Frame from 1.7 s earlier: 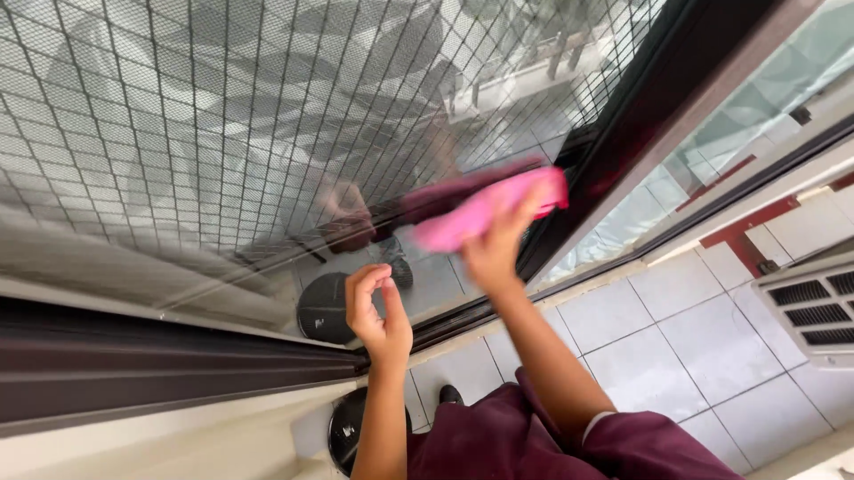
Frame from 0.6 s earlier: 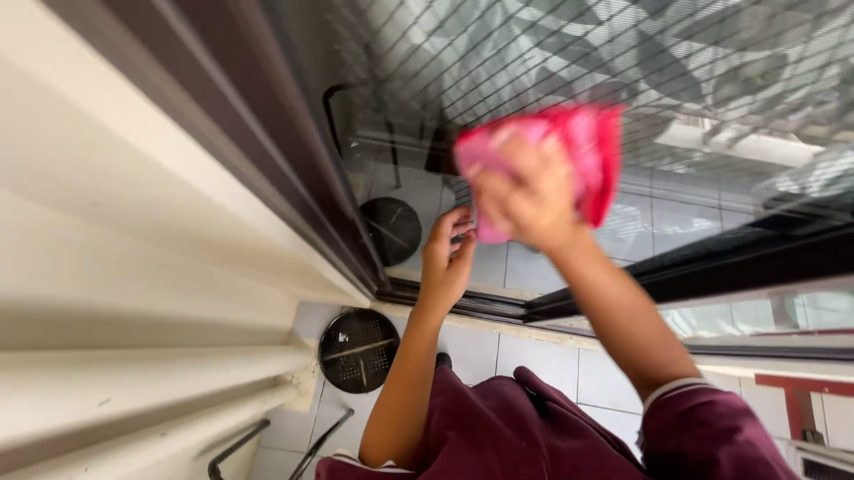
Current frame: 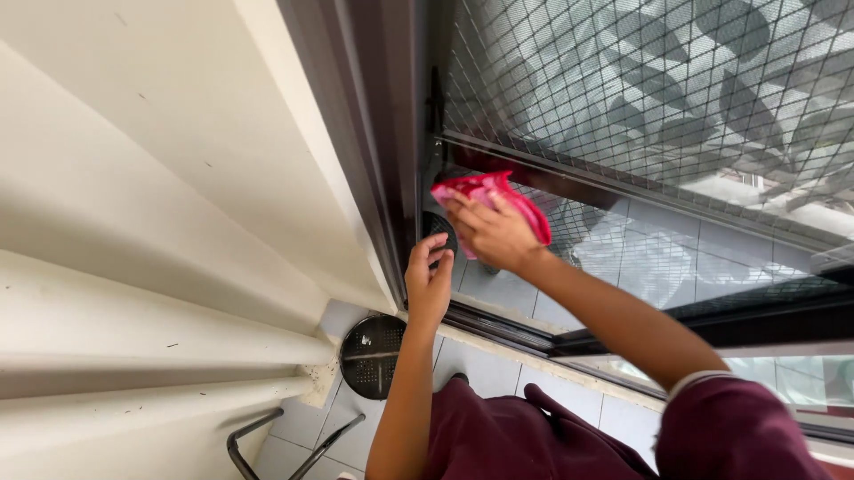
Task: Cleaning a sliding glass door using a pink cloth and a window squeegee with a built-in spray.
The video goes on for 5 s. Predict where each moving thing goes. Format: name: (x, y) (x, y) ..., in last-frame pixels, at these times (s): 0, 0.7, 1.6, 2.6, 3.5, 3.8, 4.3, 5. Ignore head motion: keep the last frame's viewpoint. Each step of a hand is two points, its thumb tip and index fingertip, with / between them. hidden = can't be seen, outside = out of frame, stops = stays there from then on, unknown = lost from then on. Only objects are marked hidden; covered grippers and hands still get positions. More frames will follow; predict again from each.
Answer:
pink cloth with red trim: (488, 211) (497, 65) outside outside outside outside outside outside
left hand: (451, 251)/(445, 236) (424, 248)/(423, 235) (595, 249)/(601, 236) outside outside unknown
right hand: (467, 236)/(449, 211) (477, 133)/(418, 83) outside outside outside outside outside outside

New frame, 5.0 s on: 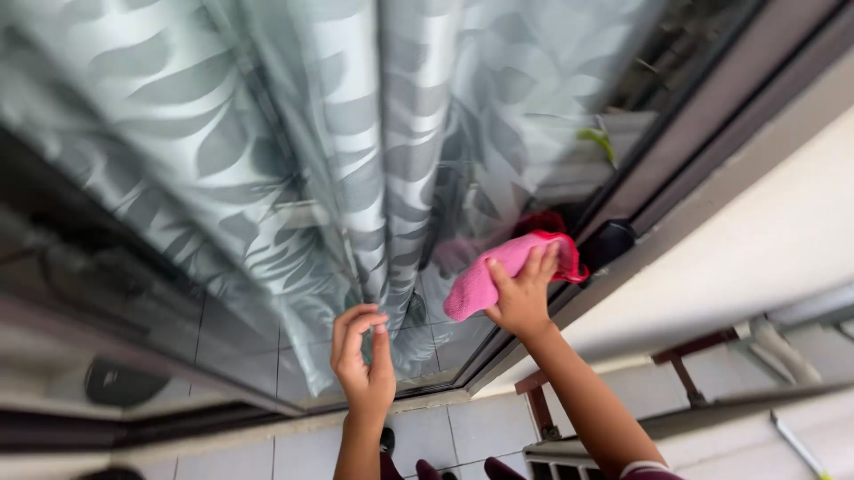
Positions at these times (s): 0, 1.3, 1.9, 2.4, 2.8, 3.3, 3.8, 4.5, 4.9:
pink cloth with red trim: (510, 272) (396, 359) outside outside outside outside stops
green and white spray squeegee: (807, 453) (807, 453) (807, 453) outside outside outside outside outside (421, 457)
left hand: (378, 322)/(380, 316) (386, 391)/(382, 341) outside (687, 462)/(683, 446) outside/(691, 456) outside outside/(532, 461) outside/(396, 468) (404, 470)/(407, 423)
right hand: (475, 291)/(491, 254) (378, 386)/(374, 347) outside outside outside outside outside/(541, 457) outside (504, 458)/(428, 458)

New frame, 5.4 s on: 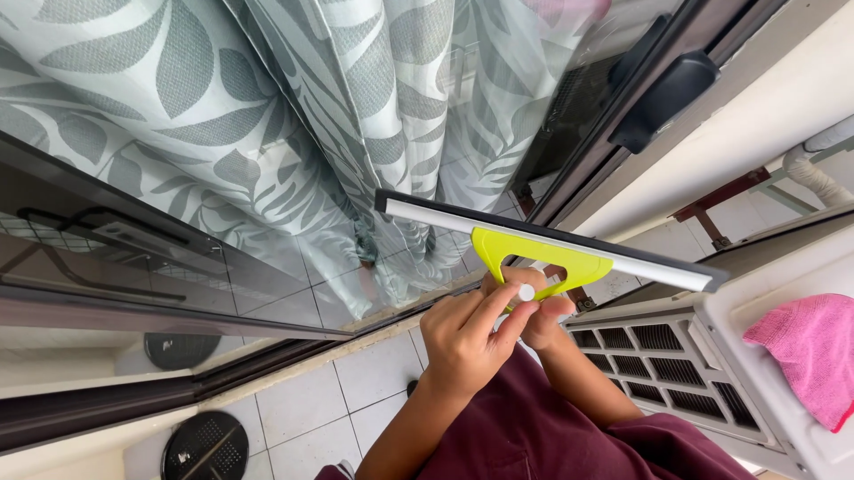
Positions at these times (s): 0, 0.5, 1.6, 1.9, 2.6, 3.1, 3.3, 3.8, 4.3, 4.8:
green and white spray squeegee: (526, 296) (519, 296) (536, 279) (513, 293) (485, 312) (484, 326) (436, 321) (300, 335) (332, 357) (442, 319)
left hand: (531, 302)/(515, 284) (519, 304)/(520, 284) (474, 333)/(484, 327) (463, 343)/(471, 338) (462, 362)/(471, 357) (454, 360)/(459, 355) (429, 388)/(432, 384) (290, 458)/(289, 458) outside (262, 466)/(261, 466)
right hand: (570, 312)/(499, 302) (555, 314)/(493, 309) (563, 275)/(522, 288) (530, 285)/(497, 302) (496, 310)/(478, 326) (504, 314)/(474, 325) (448, 306)/(438, 323) (326, 325)/(329, 331) (346, 336)/(348, 359) (476, 287)/(449, 305)

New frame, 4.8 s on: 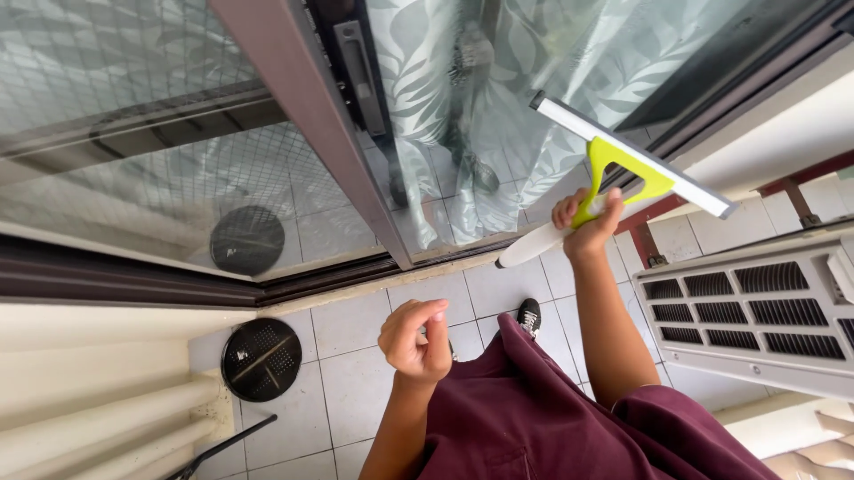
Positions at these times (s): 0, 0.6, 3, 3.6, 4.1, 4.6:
green and white spray squeegee: (587, 213) (653, 214) (698, 20) hidden hidden hidden
left hand: (435, 306)/(442, 300) (527, 266)/(537, 260) unknown
right hand: (618, 190)/(578, 211) (693, 190)/(646, 222) outside/(668, 35) unknown

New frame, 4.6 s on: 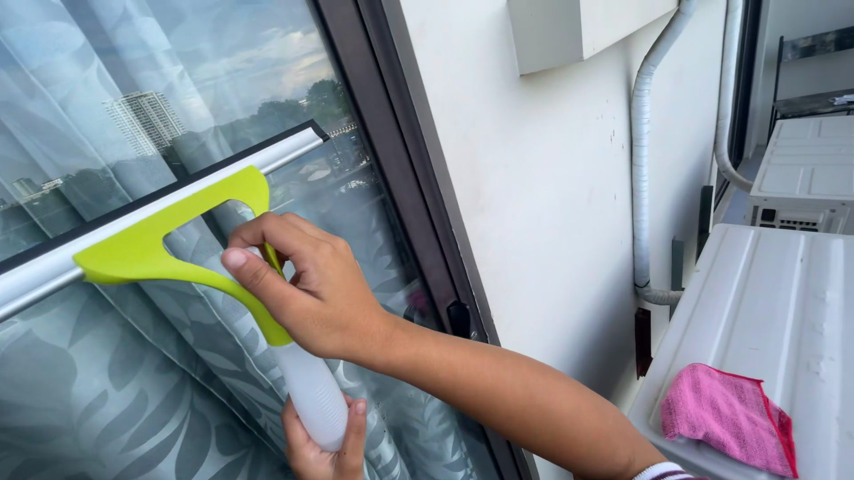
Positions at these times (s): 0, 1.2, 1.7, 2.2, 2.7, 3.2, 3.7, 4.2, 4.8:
green and white spray squeegee: (283, 333) (375, 262) (400, 142) (373, 81) (396, 75) (398, 155) (399, 262) (390, 285) (389, 296)
left hand: (361, 403)/(312, 378) (421, 352)/(378, 328) (400, 387)/(365, 355) (366, 411)/(347, 387) (374, 408)/(361, 387) (392, 390)/(385, 375) (355, 256)/(342, 241) (315, 267)/(338, 240) (337, 294)/(336, 257)
right hand: (231, 260)/(237, 256) (356, 277)/(354, 176) (358, 121)/(377, 54) (343, 53)/outside (369, 41)/outside (357, 143)/(338, 54) (393, 299)/(308, 147) (367, 321)/(304, 179) (368, 334)/(307, 227)

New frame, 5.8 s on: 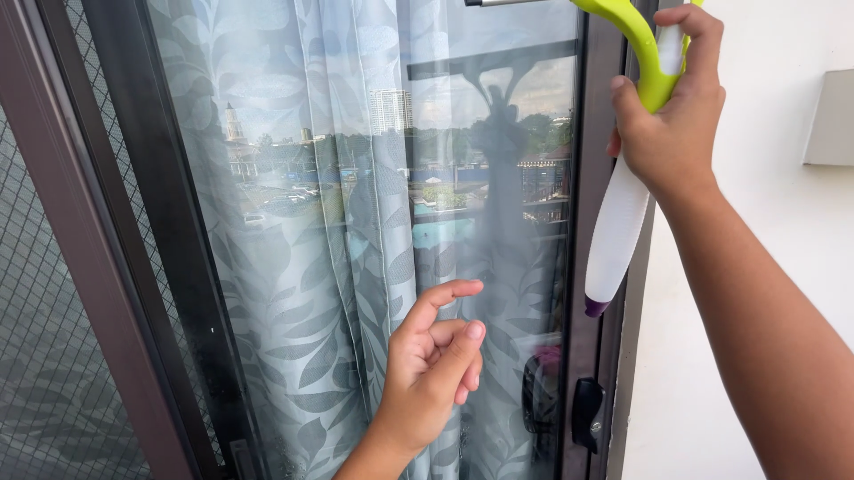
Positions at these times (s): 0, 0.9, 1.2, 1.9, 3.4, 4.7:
green and white spray squeegee: (651, 113) outside outside outside outside outside
left hand: (480, 324)/(483, 289) (395, 323)/(409, 287) (303, 301)/(319, 270) (220, 302)/(232, 276) (259, 35)/(274, 31) (495, 0)/outside
right hand: (625, 77)/(664, 22) outside outside outside outside outside

